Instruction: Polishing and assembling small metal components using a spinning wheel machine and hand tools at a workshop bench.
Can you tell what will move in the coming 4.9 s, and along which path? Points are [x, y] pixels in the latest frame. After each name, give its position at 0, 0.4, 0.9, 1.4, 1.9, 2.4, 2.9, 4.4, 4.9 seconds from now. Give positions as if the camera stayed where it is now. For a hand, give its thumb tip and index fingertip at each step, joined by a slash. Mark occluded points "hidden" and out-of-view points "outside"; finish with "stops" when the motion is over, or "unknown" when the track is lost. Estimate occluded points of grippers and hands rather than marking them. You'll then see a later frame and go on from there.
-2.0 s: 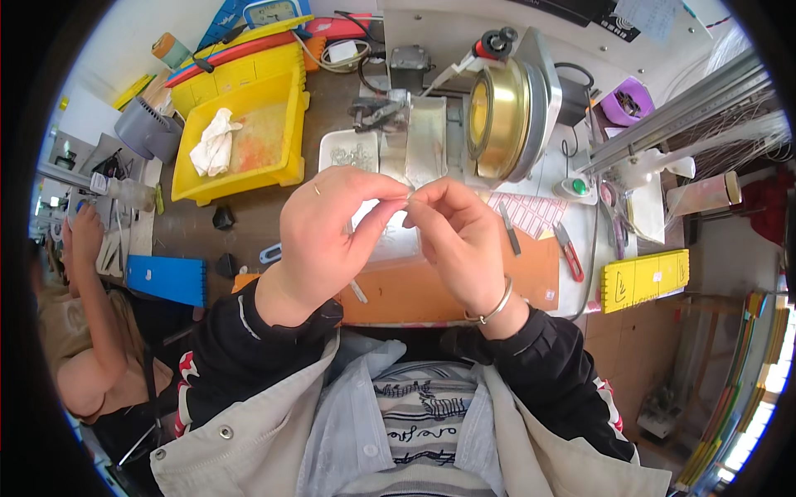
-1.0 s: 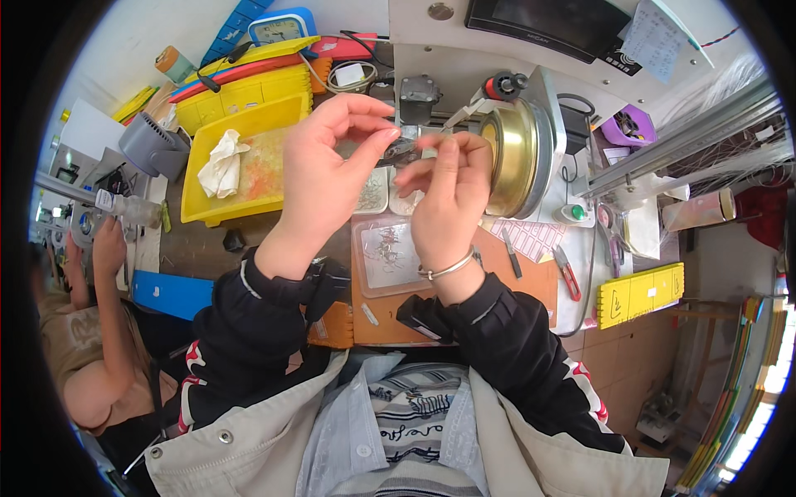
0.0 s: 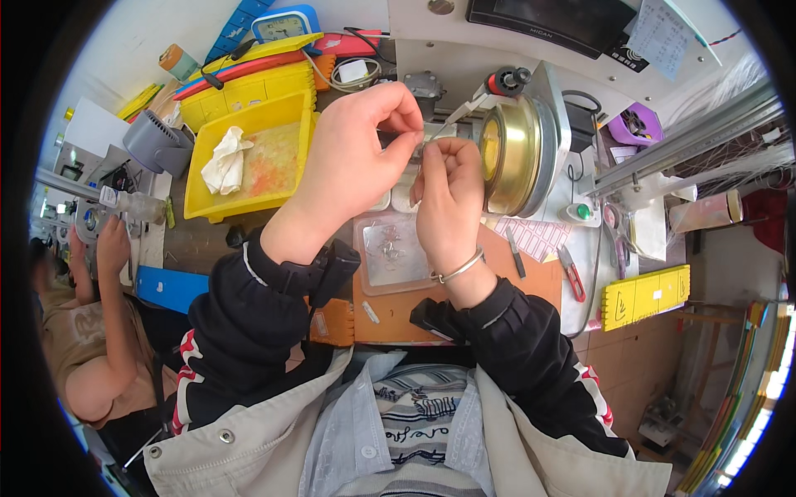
small metal hook component: [423, 142] [425, 142] [426, 152] hidden hidden hidden hidden [432, 160] [432, 160]
left hand: [411, 136]/[407, 127] [414, 139]/[411, 128] [391, 207]/[360, 147] [379, 201]/[386, 171] [443, 181]/[450, 162] [434, 187]/[434, 164] [358, 145]/[362, 145] [426, 144]/[445, 131] [391, 236]/[412, 220]
right hand: [427, 146]/[428, 148] [427, 142]/[430, 146] [436, 145]/[439, 151] [440, 163]/[431, 165] [398, 208]/[399, 188] [386, 202]/[385, 184] [426, 190]/[433, 169] [447, 137]/[436, 137] [429, 176]/[426, 186]

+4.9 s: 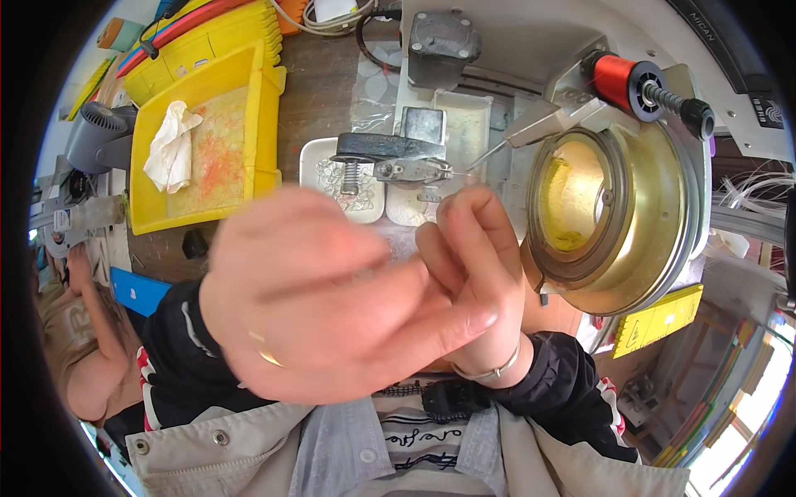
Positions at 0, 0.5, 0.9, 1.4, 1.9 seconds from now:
thin brush stick with pale tip: hidden hidden hidden [469, 275] [506, 282]
left hand: [395, 311]/[430, 317] [449, 140]/[480, 120] [458, 310]/[486, 325] [436, 228]/[460, 238] [433, 211]/[460, 225]
right hand: [459, 203]/[451, 216] [479, 133]/[465, 134] [468, 251]/[452, 262] [494, 275]/[491, 260] [496, 290]/[491, 270]

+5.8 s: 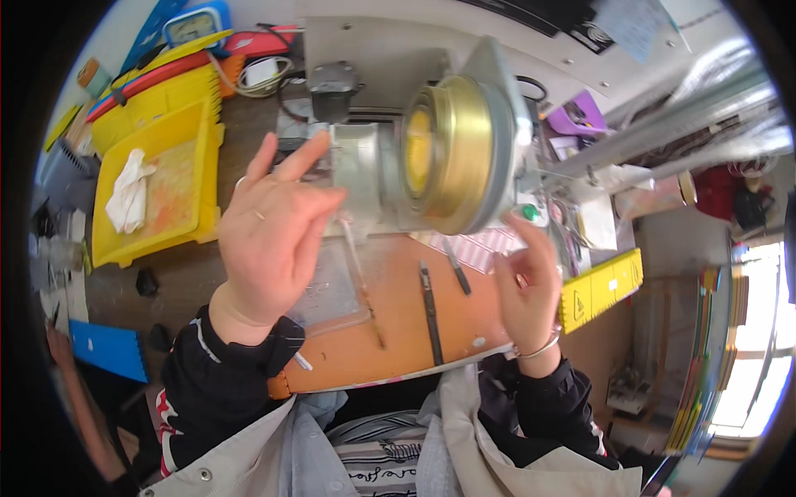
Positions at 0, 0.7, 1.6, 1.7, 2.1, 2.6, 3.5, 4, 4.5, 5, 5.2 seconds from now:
long black craft knife: [430, 313] [430, 313] [430, 313] [430, 313] [430, 313] [430, 313] [434, 296] [484, 301] [622, 259] [571, 291] [533, 278]
left hand: [317, 199]/[328, 196] [324, 223]/[334, 215] [324, 229]/[335, 218] [324, 224]/[334, 215] [328, 216]/[337, 208] [326, 217]/[341, 210] [312, 189]/[330, 187] [313, 190]/[331, 189] [331, 207]/[339, 199] [331, 216]/[346, 207] [332, 219]/[349, 209]
right hand: [497, 258]/[512, 219] [517, 251]/[533, 221] [537, 254]/[546, 220] [533, 256]/[540, 220] [536, 259]/[538, 226] [535, 261]/[538, 229] [431, 310]/[431, 282] [479, 311]/[461, 292] [646, 299]/[632, 236] [564, 355]/[588, 172] [524, 341]/[580, 194]

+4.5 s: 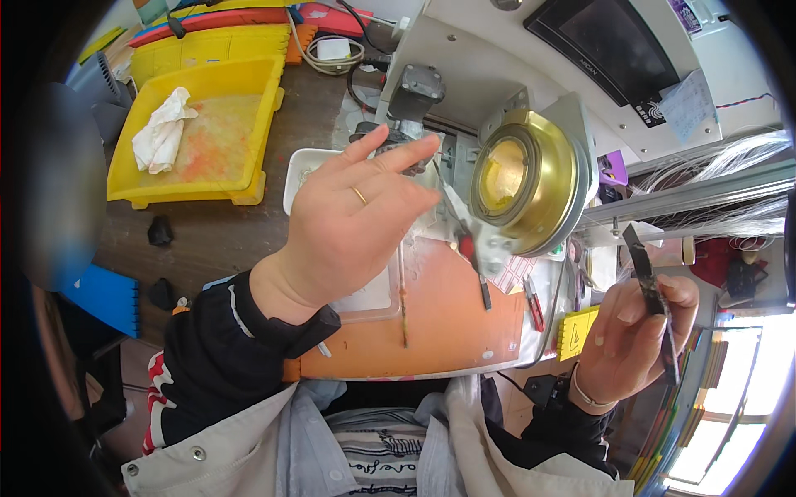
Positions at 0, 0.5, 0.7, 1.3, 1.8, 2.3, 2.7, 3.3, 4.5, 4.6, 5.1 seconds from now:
long black craft knife: [650, 298] [656, 302] [633, 294] [526, 220] [514, 197] [607, 234] [481, 332] [474, 335] [477, 310] stops
red-handled thread snips: [532, 302] [532, 302] [532, 302] [532, 302] [532, 302] [532, 302] [532, 302] [532, 302] [561, 290] [564, 295] [450, 228]
left hand: [406, 203]/[423, 199] [405, 213]/[430, 209] [409, 215]/[433, 211] [416, 237]/[438, 211] [417, 238]/[439, 213] [420, 255]/[442, 234] [431, 233]/[448, 210] [174, 136]/[189, 95] [381, 121]/[393, 97] [384, 140]/[398, 117] [390, 149]/[381, 134]
right hand: [661, 329]/[656, 283] [638, 345]/[661, 240] [612, 337]/[652, 251] [499, 209]/[514, 188] [484, 188]/[498, 168] [618, 253]/[621, 221] [484, 314]/[481, 301] [476, 312]/[475, 296] [561, 296]/[559, 290] [569, 308]/[560, 298] [476, 203]/[419, 238]

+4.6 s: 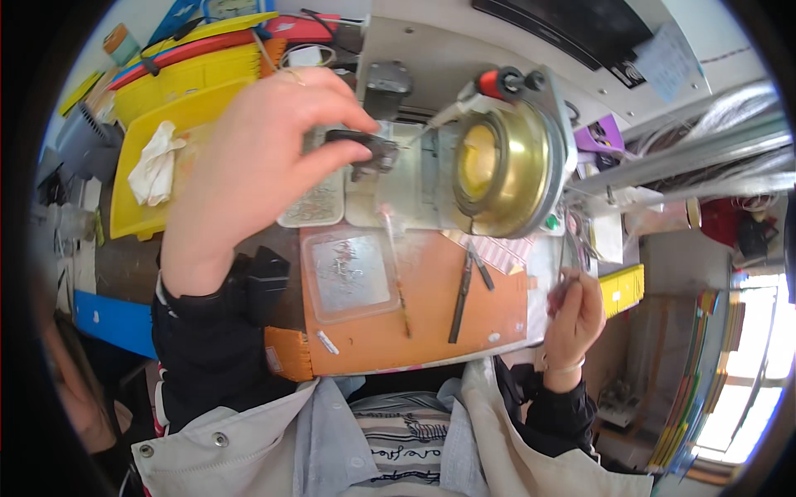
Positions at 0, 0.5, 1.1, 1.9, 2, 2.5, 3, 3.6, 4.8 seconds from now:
red-handled thread snips: [563, 271] [428, 222] [418, 207] [416, 204] [419, 202] [502, 253] [545, 281] stops
left hand: [352, 146]/[362, 122] [359, 153]/[348, 141] [387, 133]/[372, 137] [390, 137]/[370, 141] [376, 112]/[355, 122] [59, 147]/[74, 126] [210, 164]/[201, 168] [338, 163]/[369, 182] [403, 234]/[402, 227]
right hand: [570, 284]/[560, 274] [452, 191]/[398, 233] [441, 174]/[399, 208] [430, 175]/[410, 212] [432, 173]/[412, 211] [558, 282]/[539, 260] [433, 311]/[424, 265] [398, 139]/[392, 145] [419, 224]/[418, 223]

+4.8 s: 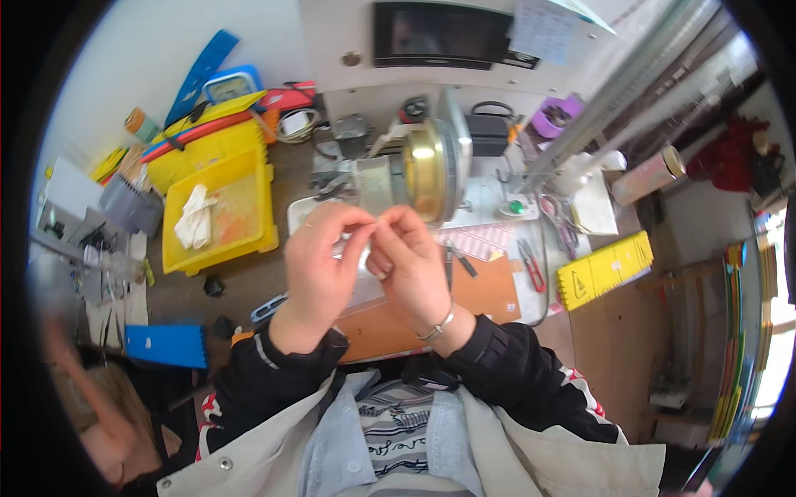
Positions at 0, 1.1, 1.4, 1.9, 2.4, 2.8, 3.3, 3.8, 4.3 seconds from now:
small metal hook component: [377, 220] [387, 222] [396, 230] [393, 236] [398, 241] [396, 242] hidden hidden hidden
small white glue bottle: hidden [622, 160] [658, 275] [481, 259] [485, 268] [484, 266] [477, 251] [656, 175] hidden
left hand: [369, 231]/[365, 225] [377, 223]/[374, 219] [385, 231]/[382, 222] [373, 251]/[377, 239] [387, 261]/[380, 246] [387, 262]/[383, 245] [371, 232]/[375, 227] [361, 224]/[363, 220] [366, 225]/[365, 222]
right hand: [381, 223]/[381, 222] [612, 162]/[612, 169] [678, 277]/[662, 264] [501, 280]/[497, 231] [501, 292]/[501, 244] [500, 294]/[497, 242] [487, 270]/[493, 239] [660, 172]/[654, 171] [565, 230]/[572, 223]

